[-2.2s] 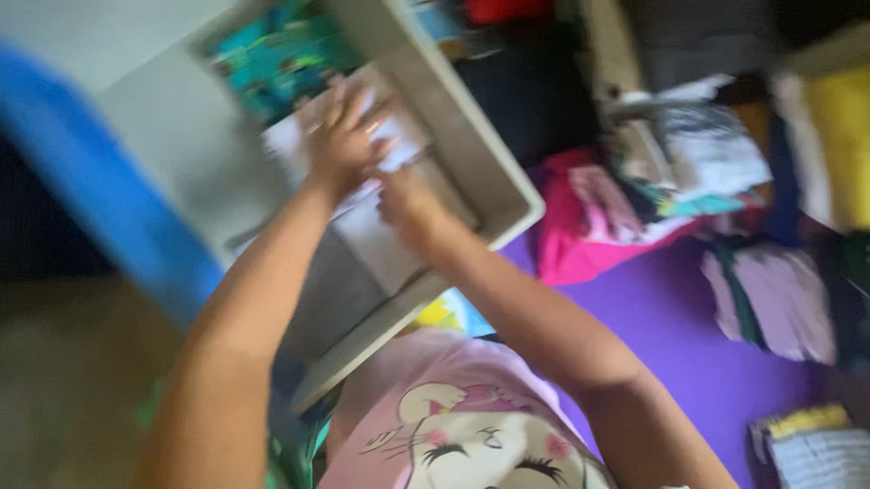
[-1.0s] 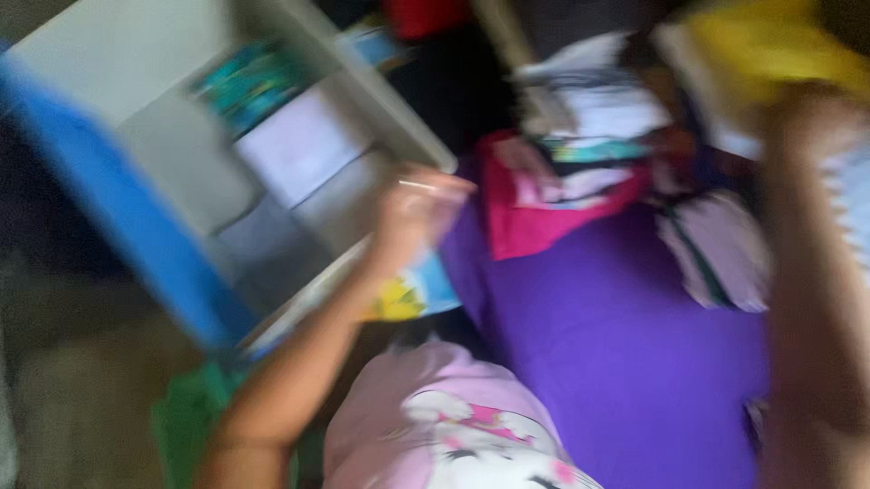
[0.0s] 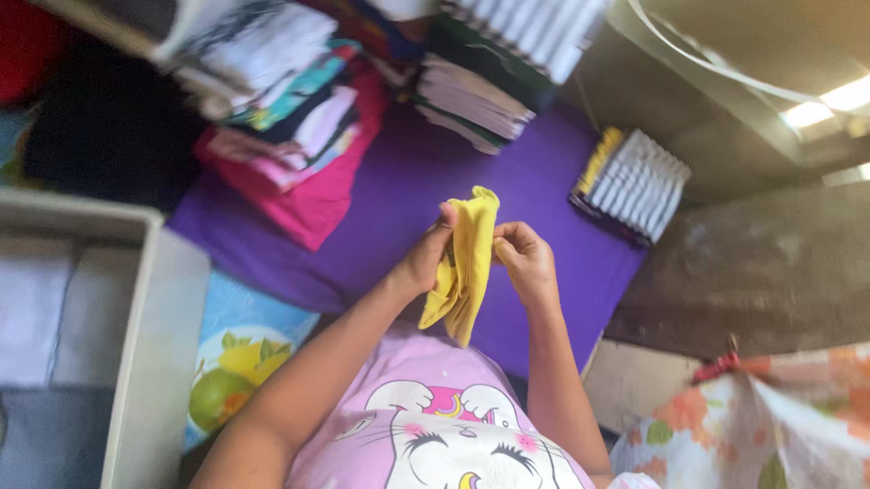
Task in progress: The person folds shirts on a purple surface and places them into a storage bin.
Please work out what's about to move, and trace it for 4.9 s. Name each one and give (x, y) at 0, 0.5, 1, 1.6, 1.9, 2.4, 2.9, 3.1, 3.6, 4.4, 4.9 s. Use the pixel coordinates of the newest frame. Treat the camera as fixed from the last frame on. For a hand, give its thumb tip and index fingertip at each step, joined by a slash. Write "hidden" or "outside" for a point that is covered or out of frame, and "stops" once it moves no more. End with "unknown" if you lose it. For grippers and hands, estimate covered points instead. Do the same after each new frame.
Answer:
yellow T-shirt with black print: (465, 265) (491, 281) (474, 263) (500, 292) (496, 274) (469, 234) (454, 237) (456, 237) (455, 260) (473, 244) (478, 225)
left hand: (447, 207)/(487, 219) (423, 198)/(431, 204) (403, 223)/(390, 194) (339, 169)/(338, 168) (350, 119)/(334, 109) (392, 231)/(384, 223) (335, 281)/(322, 274) (328, 284)/(310, 270) (308, 181)/(314, 167) (298, 248)/(310, 244) (339, 189)/(337, 180)
right hand: (494, 237)/(490, 227) (588, 292)/(589, 286) (551, 294)/(565, 292) (621, 363)/(638, 361) (662, 327)/(696, 337) (530, 311)/(527, 292) (527, 295)/(527, 284) (534, 304)/(542, 295) (585, 343)/(595, 330) (559, 372)/(559, 353) (588, 299)/(600, 294)

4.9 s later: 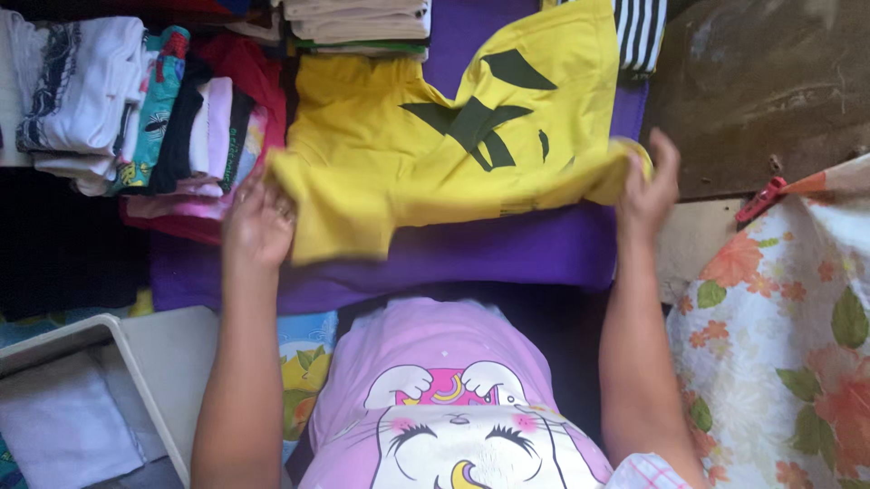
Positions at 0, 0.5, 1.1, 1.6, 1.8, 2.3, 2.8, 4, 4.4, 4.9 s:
yellow T-shirt with black print: (455, 143) (452, 138) (447, 136) (456, 172) (450, 167) (450, 167) (462, 164) (451, 162) (453, 160) (439, 165)
left hand: (274, 189)/(272, 178) (291, 209)/(264, 203) (235, 226)/(218, 222) (256, 256)/(259, 245) (358, 253)/(360, 239) (384, 255)/(383, 232) (285, 222)/(280, 213) (301, 200)/(288, 171) (291, 210)/(286, 197) (274, 226)/(245, 201)
right hand: (634, 168)/(651, 155) (619, 170)/(620, 174) (678, 161)/(694, 146) (626, 234)/(623, 231) (536, 248)/(547, 225) (556, 226)/(584, 198) (388, 185)/(382, 181) (581, 213)/(569, 184) (606, 205)/(603, 197) (588, 190)/(625, 165)

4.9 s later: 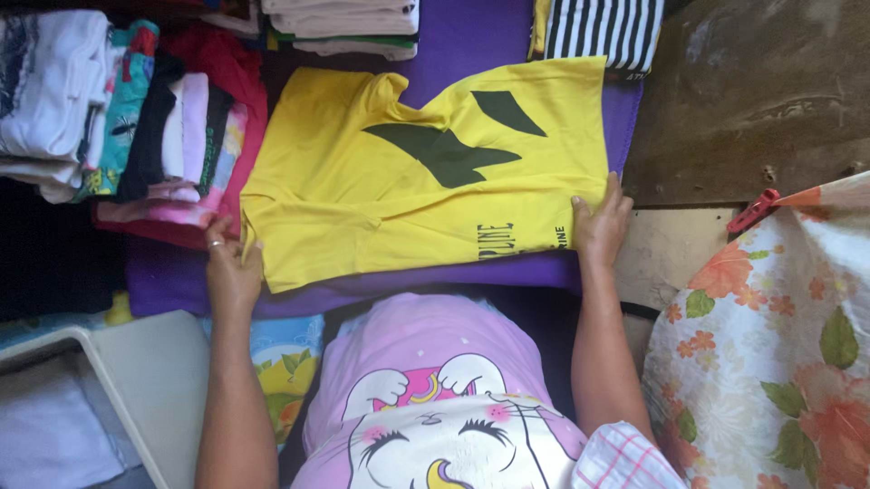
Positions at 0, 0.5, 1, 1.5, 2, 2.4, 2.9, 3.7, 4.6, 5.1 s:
yellow T-shirt with black print: (428, 177) (437, 196) (446, 190) (435, 178) (435, 178) (453, 184) (406, 167) (444, 179) (443, 178) (447, 186)
left hand: (262, 243)/(232, 219) (264, 170)/(260, 156) (287, 88)/(271, 80) (411, 169)/(399, 130) (342, 116)/(315, 79) (301, 96)/(304, 81) (259, 247)/(246, 242) (290, 236)/(263, 231) (302, 218)/(307, 210) (366, 238)/(355, 205)
right hand: (580, 199)/(617, 173) (594, 166)/(612, 144) (602, 114)/(622, 104) (483, 171)/(501, 128) (558, 108)/(589, 79) (574, 114)/(564, 94) (578, 215)/(581, 209) (455, 246)/(449, 238) (434, 232)/(428, 209) (593, 210)/(597, 203)

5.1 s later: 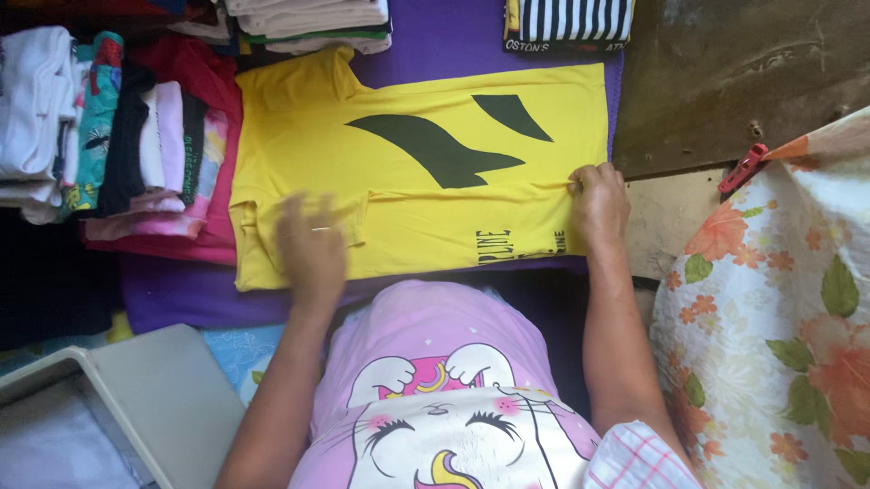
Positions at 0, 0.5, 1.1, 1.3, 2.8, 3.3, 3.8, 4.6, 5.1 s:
yellow T-shirt with black print: (421, 170) (421, 162) (418, 165) (428, 162) (411, 151) (408, 127) (413, 178) (413, 197) (405, 196)
left hand: (337, 230)/(322, 197) (324, 258)/(312, 245) (247, 278)/(235, 281) (236, 282)/(231, 283) (223, 50)/(209, 42) (231, 57)/(215, 40) (244, 210)/(242, 195) (259, 214)/(243, 213) (246, 239)/(243, 242)
right hand: (571, 184)/(574, 177) (542, 236)/(552, 224) (531, 253)/(529, 246) (541, 256)/(538, 248) (568, 80)/(576, 64) (586, 42)/(583, 33) (583, 176)/(574, 161) (326, 195)/(338, 183) (381, 249)/(376, 246)

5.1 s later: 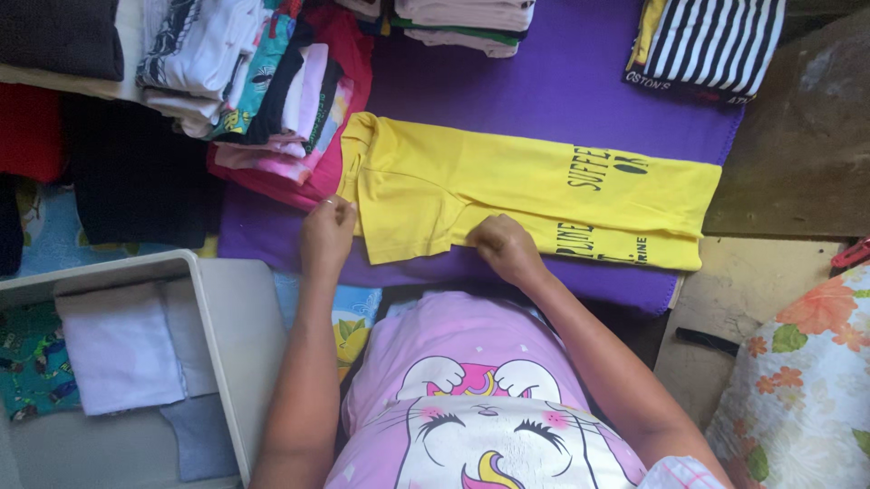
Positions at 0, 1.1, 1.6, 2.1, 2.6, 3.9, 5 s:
yellow T-shirt with black print: (523, 197) (546, 199) (555, 202) (516, 201) stops
left hand: (353, 206)/(348, 210) (397, 134)/(384, 148) (375, 134)/(373, 119) (430, 177)/(413, 136) (414, 174)/(405, 146) (431, 180)/(421, 146) (472, 186)/(452, 139)
right hand: (477, 244)/(473, 239) (481, 181)/(487, 179) (483, 184)/(492, 180) (528, 190)/(558, 157) (594, 202)/(613, 182) (502, 192)/(521, 160) (641, 232)/(686, 214)

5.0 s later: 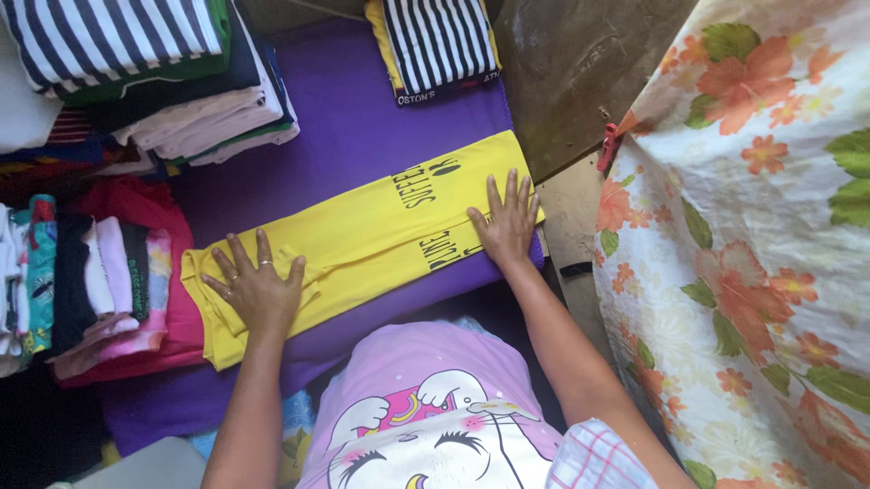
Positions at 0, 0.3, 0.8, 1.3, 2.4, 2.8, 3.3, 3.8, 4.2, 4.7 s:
yellow T-shirt with black print: (367, 244) (367, 244) (367, 244) (365, 239) (404, 228) (344, 247) (349, 249) (348, 255) (353, 248) (357, 242)
left hand: (302, 259)/(262, 232) (370, 275)/(352, 238) (382, 288)/(358, 244) (381, 286)/(357, 240) (463, 221)/(450, 187) (233, 256)/(290, 237) (279, 261)/(285, 252) (280, 268)/(270, 257) (264, 265)/(252, 257) (272, 253)/(260, 249)
right hand: (464, 211)/(489, 177) (431, 264)/(447, 224) (525, 240)/(513, 238) (521, 206)/(523, 205) (522, 182)/(544, 158) (315, 289)/(307, 259) (356, 261)/(361, 214) (376, 199)/(372, 177) (341, 176)/(370, 172) (364, 183)/(386, 179)

